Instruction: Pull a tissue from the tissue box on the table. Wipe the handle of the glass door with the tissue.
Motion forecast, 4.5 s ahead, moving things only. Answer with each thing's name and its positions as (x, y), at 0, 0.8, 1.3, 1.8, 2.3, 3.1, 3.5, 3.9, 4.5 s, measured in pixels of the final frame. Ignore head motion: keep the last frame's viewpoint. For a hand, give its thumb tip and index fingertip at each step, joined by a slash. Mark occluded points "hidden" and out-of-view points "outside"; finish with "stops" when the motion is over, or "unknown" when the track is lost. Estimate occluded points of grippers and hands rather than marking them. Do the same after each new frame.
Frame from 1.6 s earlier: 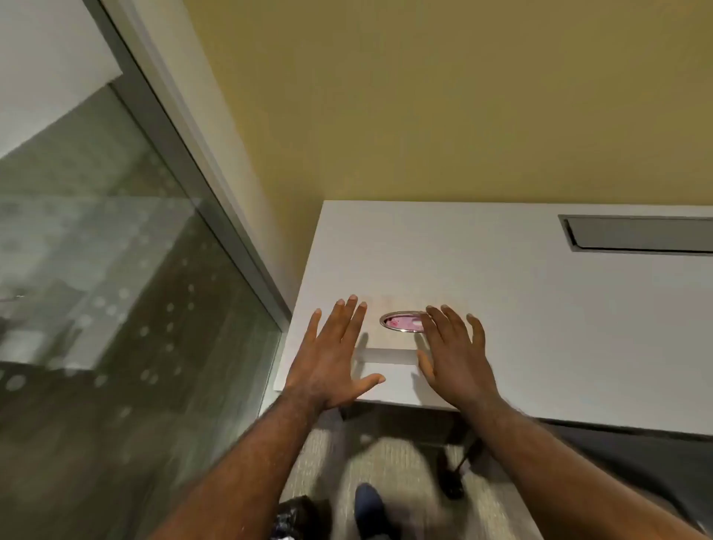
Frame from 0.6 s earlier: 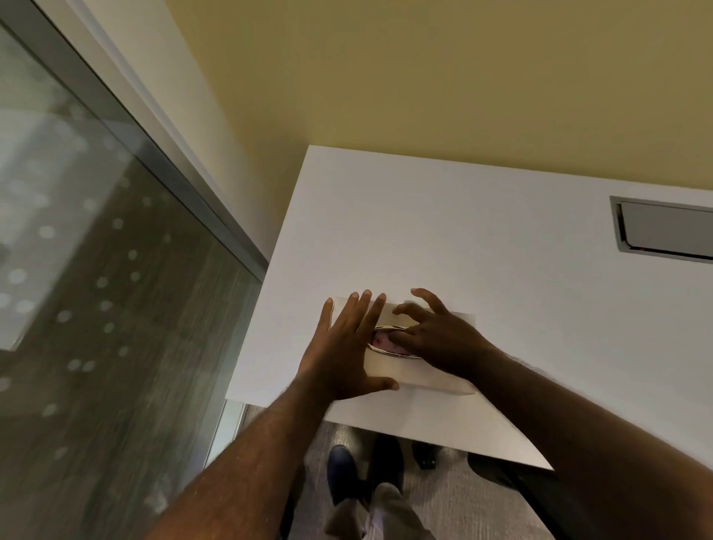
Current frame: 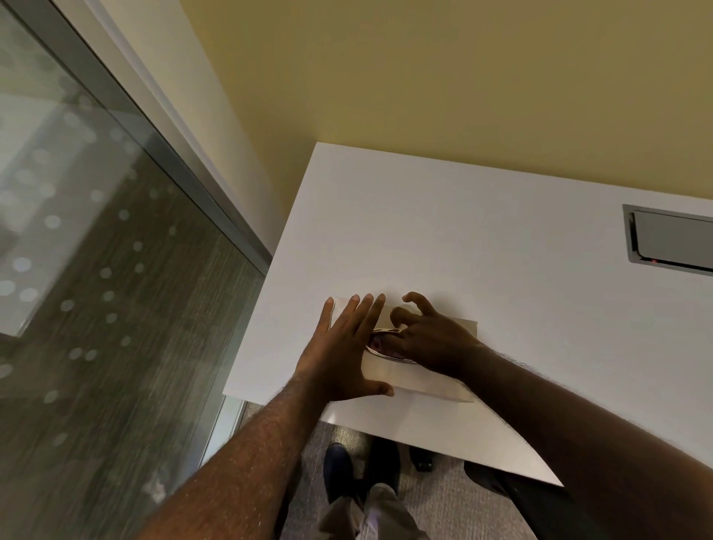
white paper tissue: hidden hidden hidden (368, 341) (152, 490) outside hidden hidden hidden
left hand: (397, 384)/(378, 294) (396, 384)/(380, 291) (396, 385)/(384, 293) (390, 371)/(346, 279) (179, 458)/(179, 409) outside unknown
right hand: (409, 346)/(379, 335) (417, 350)/(385, 342) (420, 338)/(390, 331) (365, 332)/(342, 294) (169, 472)/(62, 466) outside unknown

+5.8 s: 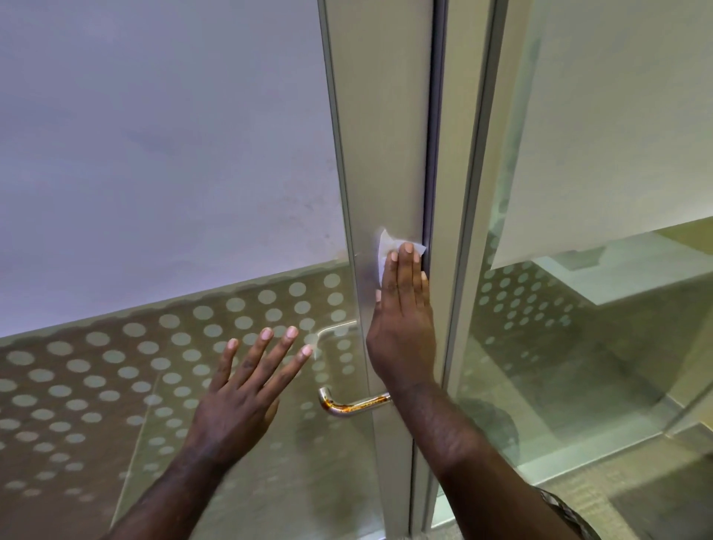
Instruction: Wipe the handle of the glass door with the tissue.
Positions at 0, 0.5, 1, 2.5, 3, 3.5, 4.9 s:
white paper tissue: (396, 249) (399, 231) (401, 237) (395, 369) (400, 382) (396, 389) (394, 391)
right hand: (387, 299)/(400, 251) (346, 289)/(402, 242) (347, 286)/(402, 242) (430, 395)/(405, 364) (418, 390)/(390, 370) (422, 392)/(393, 374) (413, 393)/(386, 378)

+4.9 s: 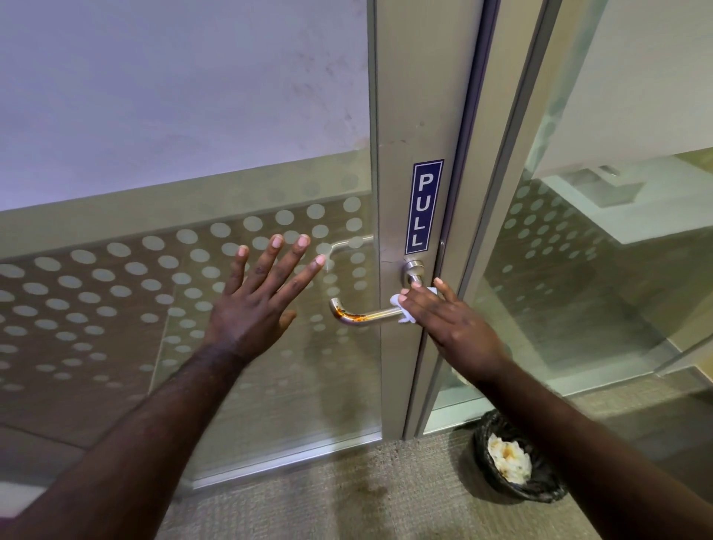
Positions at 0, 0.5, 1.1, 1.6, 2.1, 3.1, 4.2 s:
white paper tissue: (408, 305) (342, 308) hidden hidden hidden (412, 312) (296, 336)
right hand: (427, 309)/(401, 292) (360, 331)/(345, 302) (322, 321)/(322, 315) (311, 325)/(315, 317) (325, 343)/(328, 338) (422, 298)/(412, 298) (308, 324)/(290, 330)

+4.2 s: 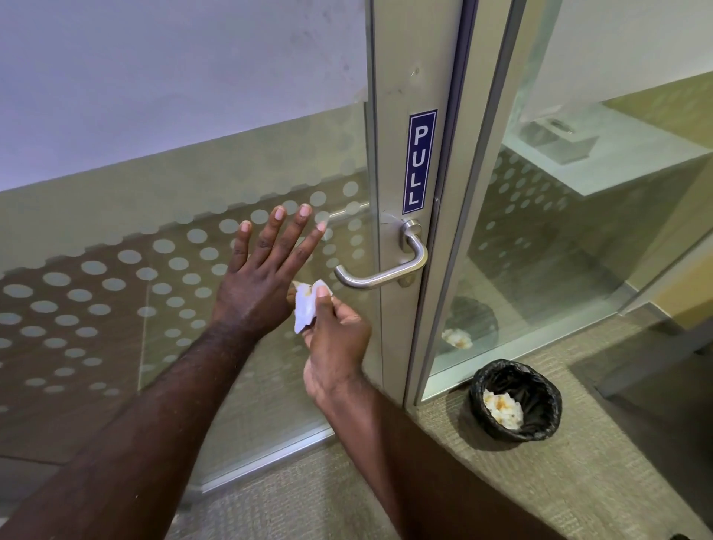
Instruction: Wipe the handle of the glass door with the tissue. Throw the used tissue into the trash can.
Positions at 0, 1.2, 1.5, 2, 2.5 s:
white paper tissue: (309, 304) (632, 349) (612, 328) hidden hidden
left hand: (286, 284)/(314, 221) (551, 352)/(594, 305) (553, 311)/(593, 268) (529, 295)/(563, 261) (544, 296)/(568, 256)
right hand: (318, 292)/(303, 299) (643, 353)/(634, 346) (621, 336)/(613, 325) (576, 356)/(573, 347) (577, 369)/(577, 361)

